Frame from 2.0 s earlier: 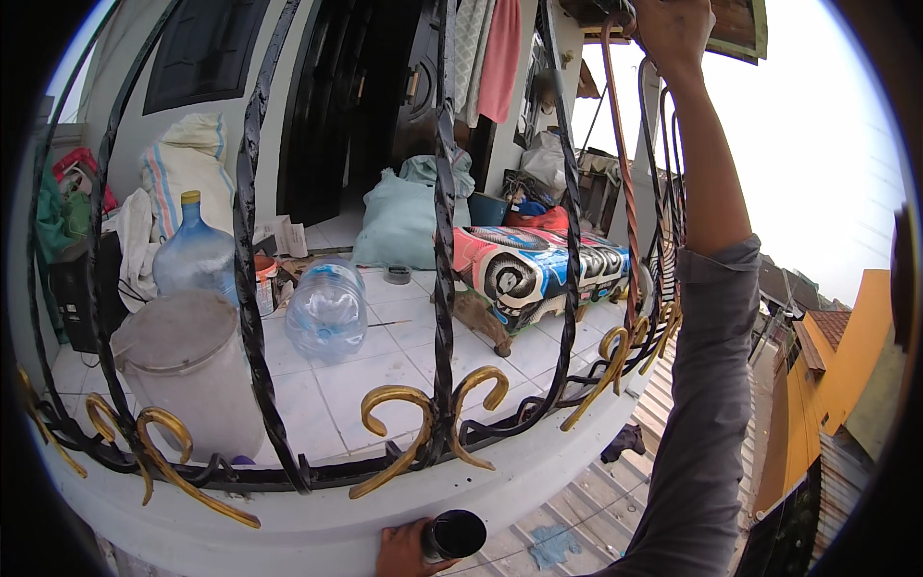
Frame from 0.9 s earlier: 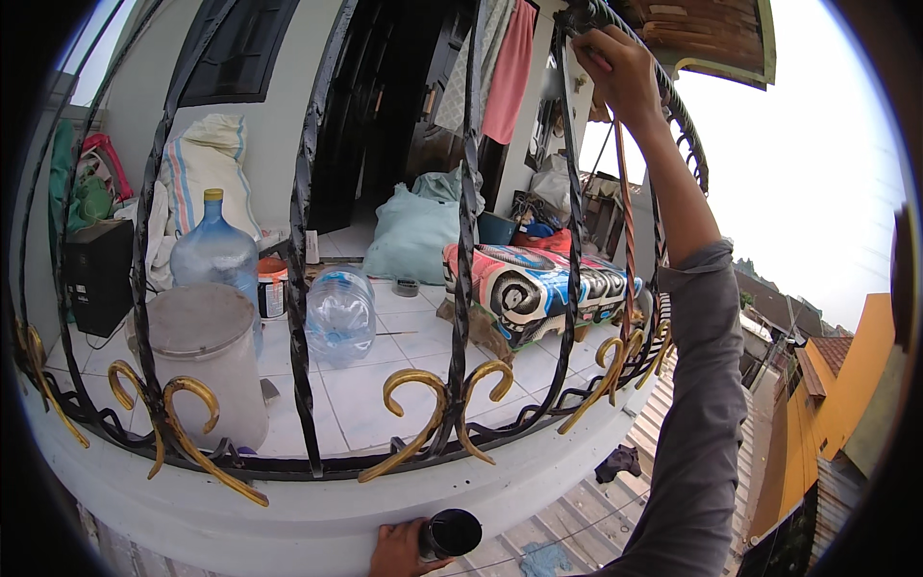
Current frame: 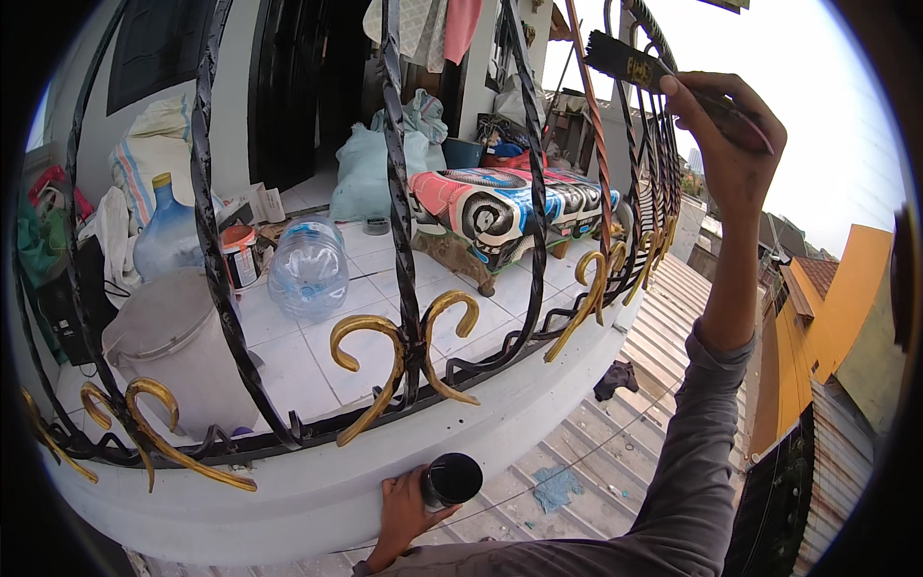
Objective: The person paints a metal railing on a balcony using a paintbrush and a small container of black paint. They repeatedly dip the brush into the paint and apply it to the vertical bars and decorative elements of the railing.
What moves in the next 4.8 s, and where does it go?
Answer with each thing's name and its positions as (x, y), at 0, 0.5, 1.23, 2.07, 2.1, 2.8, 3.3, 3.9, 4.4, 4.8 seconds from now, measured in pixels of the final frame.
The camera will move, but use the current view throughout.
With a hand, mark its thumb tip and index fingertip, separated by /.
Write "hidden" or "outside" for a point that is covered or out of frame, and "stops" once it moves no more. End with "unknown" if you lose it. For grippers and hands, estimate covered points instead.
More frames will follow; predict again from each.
paintbrush with red-tipped handle: (671, 84) (567, 464) (464, 475) (496, 463) (498, 462) (462, 483) (491, 461) (491, 478) stops
small can of black paint: (451, 480) (448, 488) (445, 486) (437, 494) (439, 494) (437, 488) (446, 489) (431, 491) (424, 488) (422, 490)
left hand: (460, 508)/(425, 471) (452, 513)/(419, 471) (458, 513)/(422, 467) (442, 519)/(411, 478) stops
right hand: (670, 94)/(678, 84) (578, 469)/(593, 453) (458, 482)/(466, 474) (494, 465)/(498, 462) (499, 462)/(504, 461) (459, 487)/(466, 482) (485, 467)/(490, 458) (497, 485)/(496, 479) (492, 481)/(495, 473) (482, 483)/(486, 476)

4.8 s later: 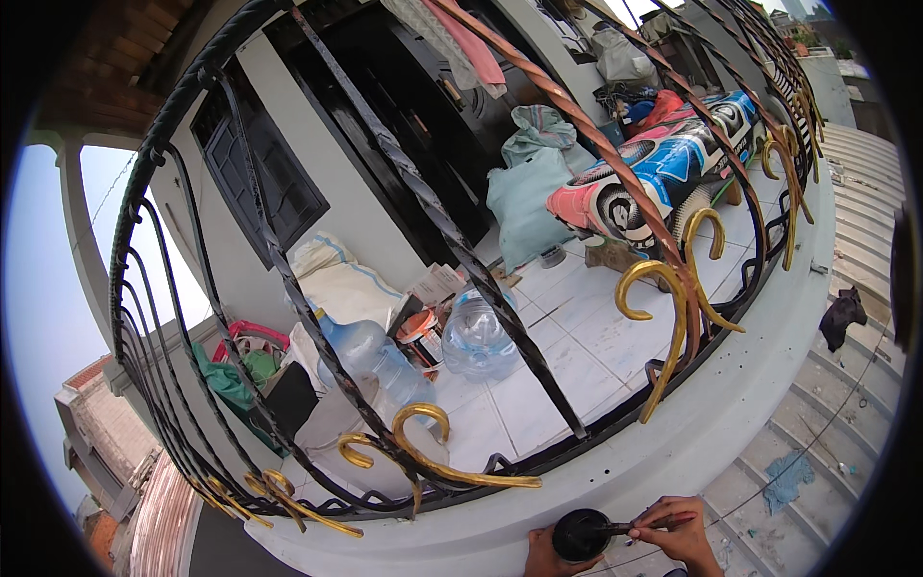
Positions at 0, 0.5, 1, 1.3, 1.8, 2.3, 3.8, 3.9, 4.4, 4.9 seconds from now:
small can of black paint: (581, 535) (571, 545) (567, 548) (573, 544) (585, 534) (597, 527) (575, 545) stops
left hand: (600, 561)/(592, 529) (596, 564)/(584, 533) (595, 565)/(579, 535) (597, 561)/(580, 531) (599, 554)/(579, 525) (607, 551)/(584, 520) (593, 566)/(577, 528) (597, 566)/(579, 530) (596, 565)/(576, 527) (592, 560)/(559, 528)
right hand: (627, 535)/(634, 527) (623, 533)/(628, 526) (621, 533)/(625, 524) (624, 531)/(628, 523) (634, 525)/(638, 518) (643, 518)/(647, 513) (629, 535)/(633, 528) (634, 532)/(640, 527) (642, 530)/(646, 526) (640, 527)/(642, 520)

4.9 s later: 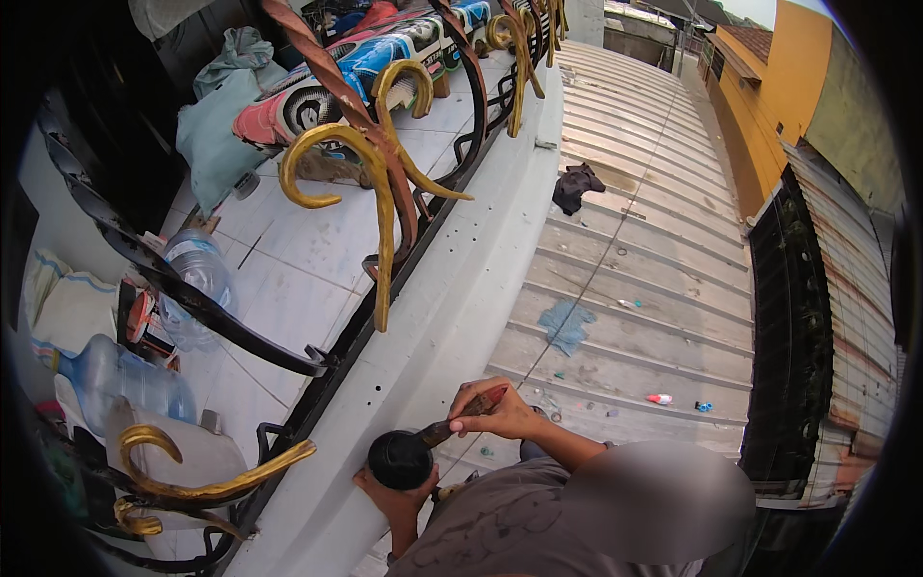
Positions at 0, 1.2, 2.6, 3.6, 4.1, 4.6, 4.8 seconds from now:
small can of black paint: (399, 460) (411, 441) (419, 429) stops
left hand: (433, 469)/(378, 456) (446, 461)/(403, 440) (446, 452)/(387, 431) stops

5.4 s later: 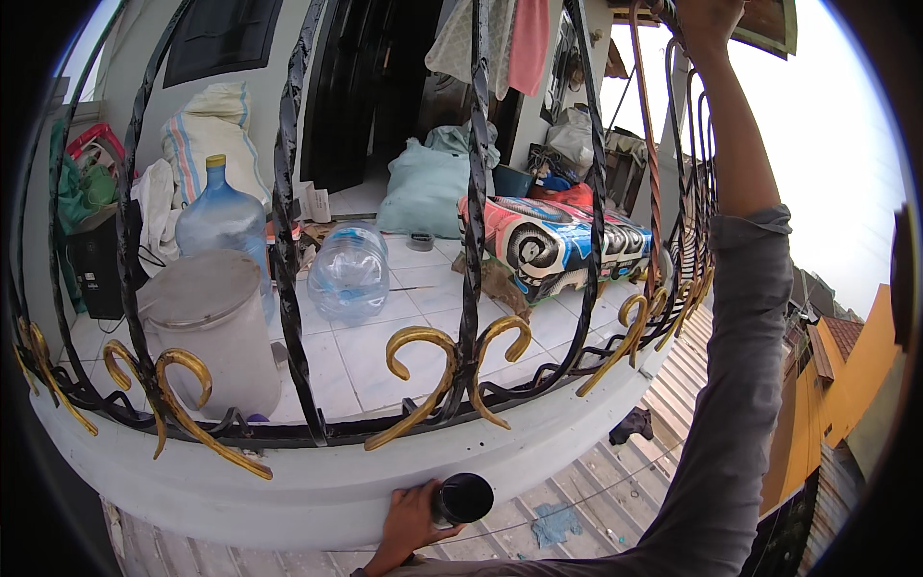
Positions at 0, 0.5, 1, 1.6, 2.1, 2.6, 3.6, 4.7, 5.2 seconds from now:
paintbrush with red-tipped handle: (665, 10) hidden hidden (698, 198) (724, 215) (694, 236) (688, 185) (673, 147) (715, 119)
small can of black paint: (463, 499) (455, 505) (439, 506) (430, 506) (433, 506) (436, 507) (445, 508) (457, 505) (457, 505)
left hand: (463, 527)/(431, 484) (458, 531)/(431, 488) (448, 532)/(421, 488) (444, 531)/(412, 489) (444, 531)/(420, 492) (445, 532)/(416, 491) (449, 533)/(426, 493) (458, 532)/(431, 487) (457, 531)/(431, 489)
right hand: outside outside (693, 93)/(690, 101) (703, 195)/(699, 194) (711, 214)/(713, 202) (685, 227)/(685, 217) (689, 180)/(688, 182) (671, 152)/(670, 142) (714, 114)/(712, 107)

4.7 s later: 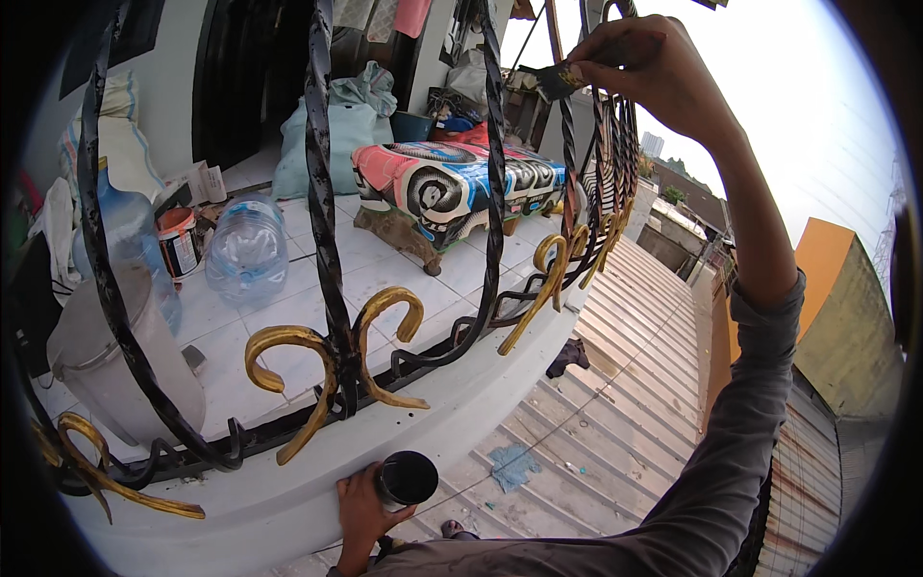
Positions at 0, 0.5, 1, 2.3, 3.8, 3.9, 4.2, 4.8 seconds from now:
paintbrush with red-tipped handle: (588, 68) (640, 42) (634, 53) (594, 78) (620, 171) (621, 161) (625, 160) (614, 171)
right hand: (586, 73)/(585, 63) (640, 35)/(636, 30) (627, 51)/(623, 44) (601, 81)/(603, 82) (611, 154)/(612, 149) (613, 149)/(614, 143) (614, 152)/(612, 144) (606, 162)/(609, 154)

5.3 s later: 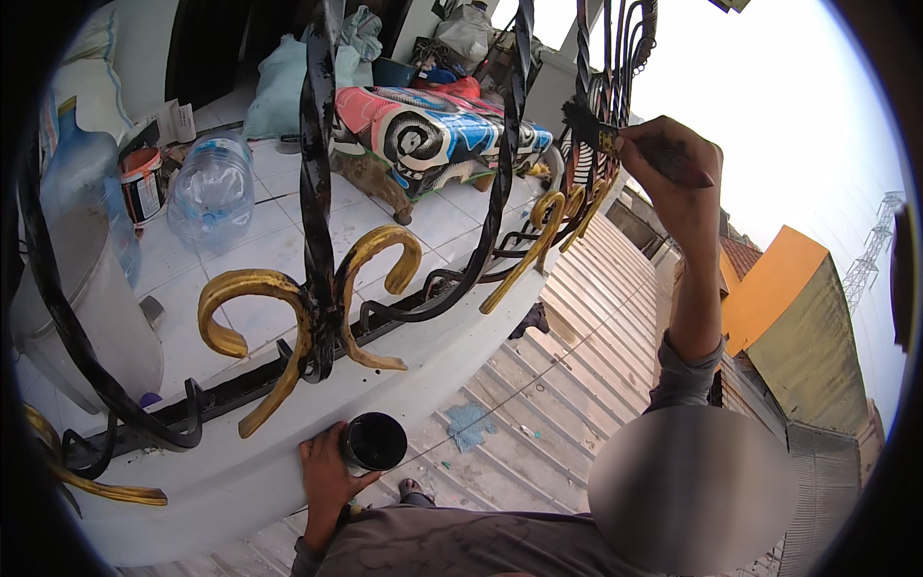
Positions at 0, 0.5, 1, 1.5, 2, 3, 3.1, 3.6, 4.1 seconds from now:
paintbrush with red-tipped handle: (629, 146) (633, 160) (649, 175) (636, 175) (614, 186) (633, 189) (610, 186) (646, 186) (622, 222)
small can of black paint: (374, 443) (363, 443) (348, 442) stops
right hand: (632, 140)/(635, 133) (629, 171)/(631, 161) (633, 168)/(636, 161) (623, 171)/(630, 160) (608, 185)/(614, 172) (617, 191)/(623, 178) (613, 185)/(619, 172) (638, 184)/(640, 171) (615, 211)/(621, 202)

